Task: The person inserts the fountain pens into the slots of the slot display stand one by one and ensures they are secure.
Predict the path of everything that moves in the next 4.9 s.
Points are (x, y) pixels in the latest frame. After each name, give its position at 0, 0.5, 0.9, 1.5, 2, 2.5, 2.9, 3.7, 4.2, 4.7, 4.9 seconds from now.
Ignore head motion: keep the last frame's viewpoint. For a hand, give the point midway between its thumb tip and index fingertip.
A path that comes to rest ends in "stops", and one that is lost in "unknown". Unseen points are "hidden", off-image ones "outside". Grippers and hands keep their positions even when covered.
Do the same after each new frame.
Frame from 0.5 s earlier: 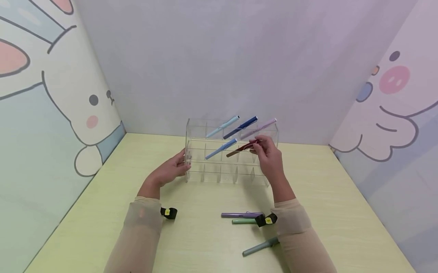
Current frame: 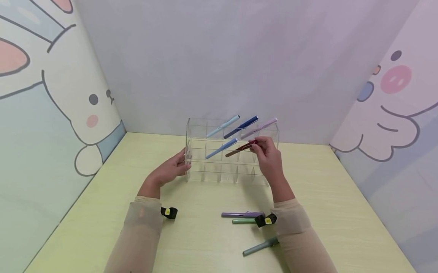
purple fountain pen: (243, 215) (243, 215) (243, 215) (243, 215) (243, 215) (243, 215) (240, 213) (253, 173) (277, 144) (269, 147) (264, 148)
right hand: (255, 143) (252, 144) (252, 144) (274, 137) (259, 191) (257, 214) (257, 215) (269, 168) (292, 142) (284, 143) (280, 144)

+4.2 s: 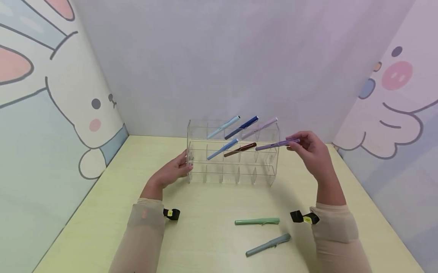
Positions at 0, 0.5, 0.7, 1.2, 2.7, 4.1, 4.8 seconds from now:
purple fountain pen: (278, 144) (270, 147) (265, 148) (266, 147) (257, 150) stops
light green fountain pen: (257, 221) (257, 221) (257, 221) (257, 221) (257, 221) (257, 221) (257, 193)
right hand: (293, 141) (285, 143) (281, 144) (282, 142) (280, 141) (271, 227) (262, 191)

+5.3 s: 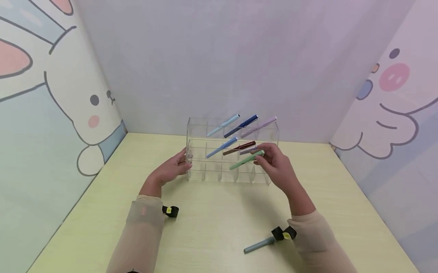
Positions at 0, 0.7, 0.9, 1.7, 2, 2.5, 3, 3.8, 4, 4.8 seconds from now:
light green fountain pen: (247, 159) (235, 163) (233, 164) (226, 168) (224, 169) (223, 169) stops
right hand: (257, 154) (243, 158) (241, 159) (235, 167) (233, 168) (231, 170) (230, 170) (228, 169) (234, 165) (281, 223)

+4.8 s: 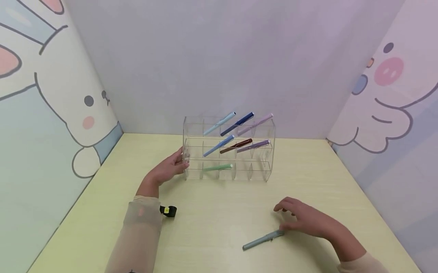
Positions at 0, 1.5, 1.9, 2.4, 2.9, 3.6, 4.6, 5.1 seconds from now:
gray-blue fountain pen: (264, 240) (268, 168) (259, 154) (251, 159) (245, 164) (245, 164) (237, 167) (237, 167)
right hand: (279, 220) (281, 163) (273, 149) (260, 155) (255, 162) (256, 164) (247, 168) (245, 170)

